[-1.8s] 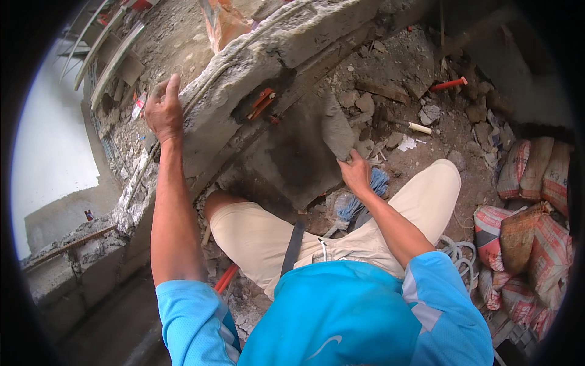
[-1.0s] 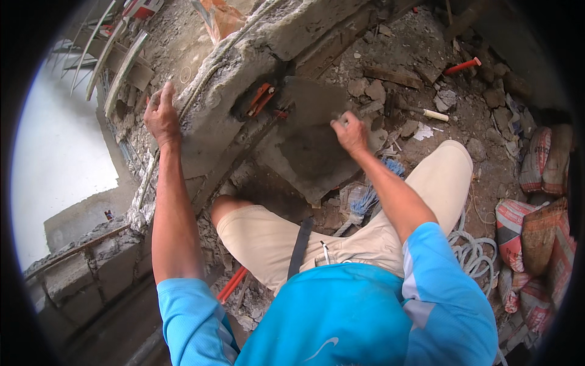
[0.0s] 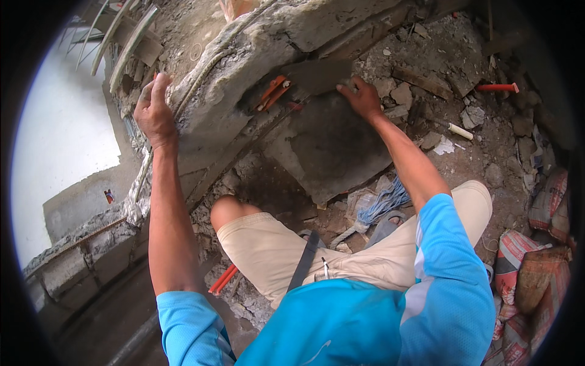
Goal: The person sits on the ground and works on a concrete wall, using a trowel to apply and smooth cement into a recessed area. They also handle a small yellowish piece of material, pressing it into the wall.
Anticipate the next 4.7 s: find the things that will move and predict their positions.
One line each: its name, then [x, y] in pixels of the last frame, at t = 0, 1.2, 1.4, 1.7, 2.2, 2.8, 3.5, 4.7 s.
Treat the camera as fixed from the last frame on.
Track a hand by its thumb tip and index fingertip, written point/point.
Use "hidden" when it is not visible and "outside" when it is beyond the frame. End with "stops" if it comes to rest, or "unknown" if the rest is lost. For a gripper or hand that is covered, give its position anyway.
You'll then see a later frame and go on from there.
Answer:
steel trowel with cream handle: [326, 77] [336, 62] [406, 49] [392, 69] [363, 147] [343, 156] [315, 169] [378, 163]
left hand: [159, 77]/[165, 75] [159, 78]/[163, 75] [163, 75]/[167, 75] [169, 70]/[169, 74] [167, 70]/[168, 73] stops
right hand: [337, 87]/[349, 86] [344, 72]/[355, 71] [392, 63]/[399, 70] [383, 90]/[390, 102] [376, 153]/[388, 149] [360, 177]/[376, 175] [338, 178]/[346, 167] [401, 165]/[399, 155]

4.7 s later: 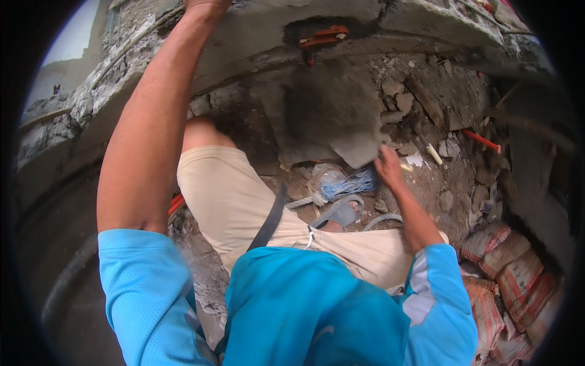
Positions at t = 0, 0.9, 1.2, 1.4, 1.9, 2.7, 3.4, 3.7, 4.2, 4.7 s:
steel trowel with cream handle: [358, 148] [338, 132] [348, 129] [350, 116] [336, 89] [347, 66] [351, 65] [382, 79] [354, 125] [354, 104]
right hand: [378, 159]/[381, 150] [363, 144]/[361, 135] [365, 137]/[366, 130] [363, 125]/[365, 120] [349, 112]/[351, 105] [362, 83]/[368, 87] [367, 74]/[373, 77] [397, 102]/[402, 103] [369, 140]/[374, 138] [363, 127]/[370, 125]

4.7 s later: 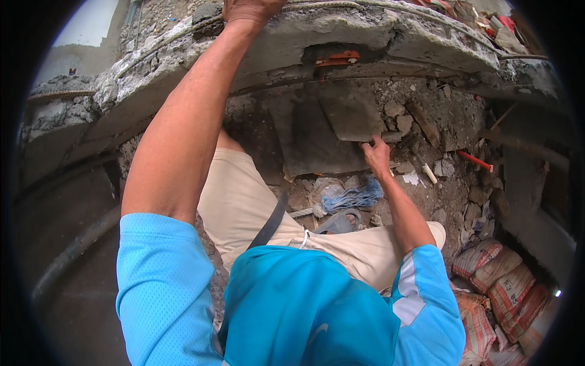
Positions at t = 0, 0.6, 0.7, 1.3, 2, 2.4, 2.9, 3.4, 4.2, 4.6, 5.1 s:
steel trowel with cream handle: [354, 120] [345, 116] [347, 114] [337, 105] [340, 107] [360, 117] [350, 110] [350, 103] [360, 162] [322, 180] [332, 159]
right hand: [361, 142]/[368, 141] [349, 136]/[355, 139] [349, 134]/[355, 139] [344, 117]/[350, 115] [349, 121]/[352, 126] [367, 138]/[372, 144] [354, 131]/[360, 135] [354, 125]/[358, 131] [373, 179]/[376, 172] [340, 198]/[344, 192] [340, 177]/[347, 175]

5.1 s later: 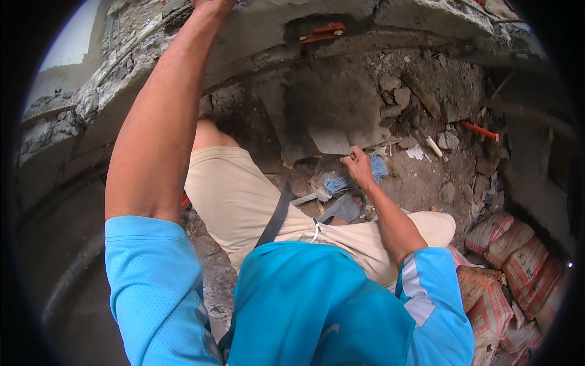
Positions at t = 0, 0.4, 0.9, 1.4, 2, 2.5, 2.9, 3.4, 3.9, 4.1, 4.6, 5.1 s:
steel trowel with cream handle: [332, 140] [330, 156] [345, 131] [346, 140] [347, 173] [312, 144] [336, 136] [341, 123] [340, 99] [318, 154] [338, 144] [342, 133]
left hand: outside outside outside outside outside outside outside outside [151, 79]/[145, 59] [110, 215]/[101, 206] [111, 267]/[103, 264] [138, 257]/[133, 246]
right hand: [342, 158]/[349, 156] [347, 172]/[354, 168] [343, 159]/[350, 158] [346, 166]/[349, 175] [337, 184]/[333, 196] [319, 146]/[314, 157] [339, 161]/[349, 162] [365, 143]/[377, 142] [365, 113]/[373, 106] [349, 157]/[351, 147] [362, 141]/[365, 136] [369, 149]/[375, 148]

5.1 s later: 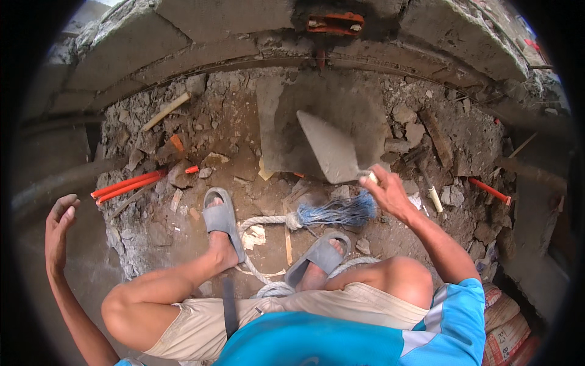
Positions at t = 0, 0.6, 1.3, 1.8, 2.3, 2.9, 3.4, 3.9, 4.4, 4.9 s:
steel trowel with cream handle: [335, 153] [339, 116] [349, 71] [361, 78] [346, 68] [354, 81] [374, 95] [356, 122] [349, 122] [362, 115]
left hand: [72, 211]/[75, 199] [136, 266]/[122, 232] [149, 268]/[137, 229] [150, 262]/[138, 223] [156, 262]/[145, 220] [153, 261]/[143, 221] [149, 258]/[141, 219] [136, 250]/[129, 214] [127, 249]/[121, 214] [121, 247]/[116, 217]
right hand: [361, 180]/[370, 182] [355, 154]/[366, 155] [355, 107]/[366, 102] [359, 123]/[371, 118] [352, 106]/[365, 104] [358, 123]/[371, 118] [377, 129]/[387, 123] [373, 153]/[379, 143] [362, 157]/[372, 154] [391, 138]/[396, 129]

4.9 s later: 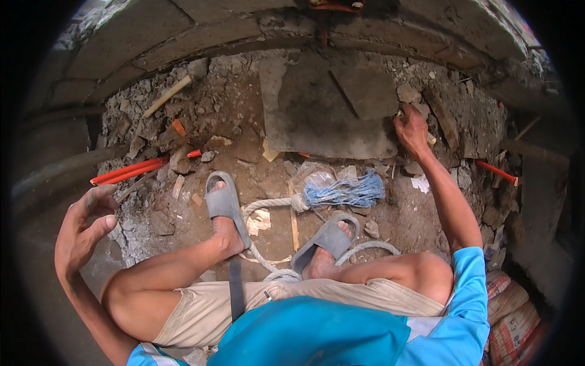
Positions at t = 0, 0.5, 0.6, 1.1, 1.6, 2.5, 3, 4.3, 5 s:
steel trowel with cream handle: [367, 94] [371, 73] [366, 73] [366, 66] [371, 83] [358, 89] [372, 84] [321, 144] [321, 189]
left hand: [115, 221]/[113, 193] [114, 224]/[114, 198] [115, 222]/[115, 197] [117, 221]/[116, 196] [120, 218]/[119, 192] [117, 220]/[116, 189] [113, 224]/[112, 194] [108, 229]/[107, 196] [112, 233]/[113, 205]
right hand: [396, 117]/[402, 107] [396, 93]/[402, 86] [395, 90]/[398, 84] [392, 71]/[390, 62] [399, 98]/[401, 85] [375, 120]/[381, 118] [399, 101]/[404, 99] [361, 152]/[359, 143] [354, 187]/[360, 182]

